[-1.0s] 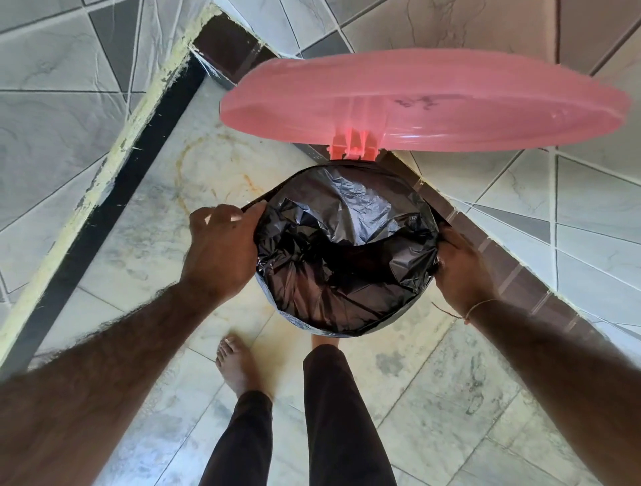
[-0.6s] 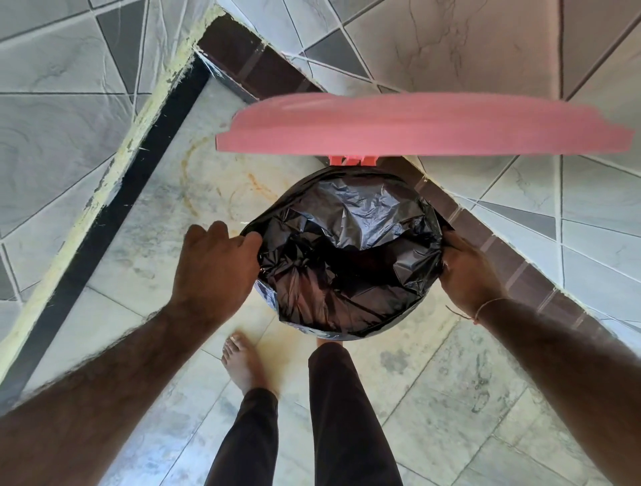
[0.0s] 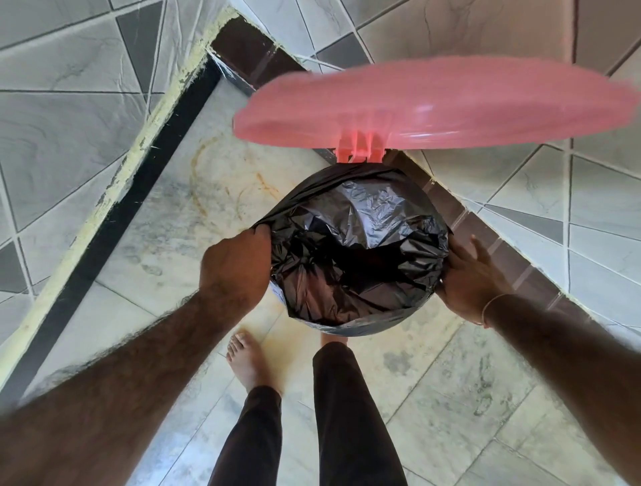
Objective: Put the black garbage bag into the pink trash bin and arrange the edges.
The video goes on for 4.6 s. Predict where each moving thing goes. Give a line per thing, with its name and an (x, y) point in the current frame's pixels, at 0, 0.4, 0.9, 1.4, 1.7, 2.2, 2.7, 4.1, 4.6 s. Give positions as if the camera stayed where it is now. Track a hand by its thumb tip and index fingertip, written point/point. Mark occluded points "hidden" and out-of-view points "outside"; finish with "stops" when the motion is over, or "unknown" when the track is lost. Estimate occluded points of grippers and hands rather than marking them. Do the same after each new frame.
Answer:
black garbage bag: (358, 248) (357, 246) (357, 237) (355, 239) (353, 237) (355, 233) (364, 237) (358, 264) (358, 264)
pink trash bin lid: (433, 103) (433, 103) (433, 103) (433, 103) (433, 103) (433, 103) (433, 103) (421, 161) (361, 255)
left hand: (254, 247)/(261, 235) (266, 254)/(272, 221) (271, 271)/(262, 227) (266, 266)/(275, 256) (282, 317)/(292, 305) (261, 266)/(270, 272) (318, 219)/(312, 194) (262, 127)/(264, 132) (306, 324)/(321, 281)
right hand: (433, 283)/(426, 257) (433, 281)/(427, 249) (426, 288)/(421, 261) (438, 306)/(436, 303) (400, 346)/(389, 322) (432, 287)/(418, 272) (434, 203)/(434, 198) (571, 145)/(534, 159) (383, 321)/(382, 266)

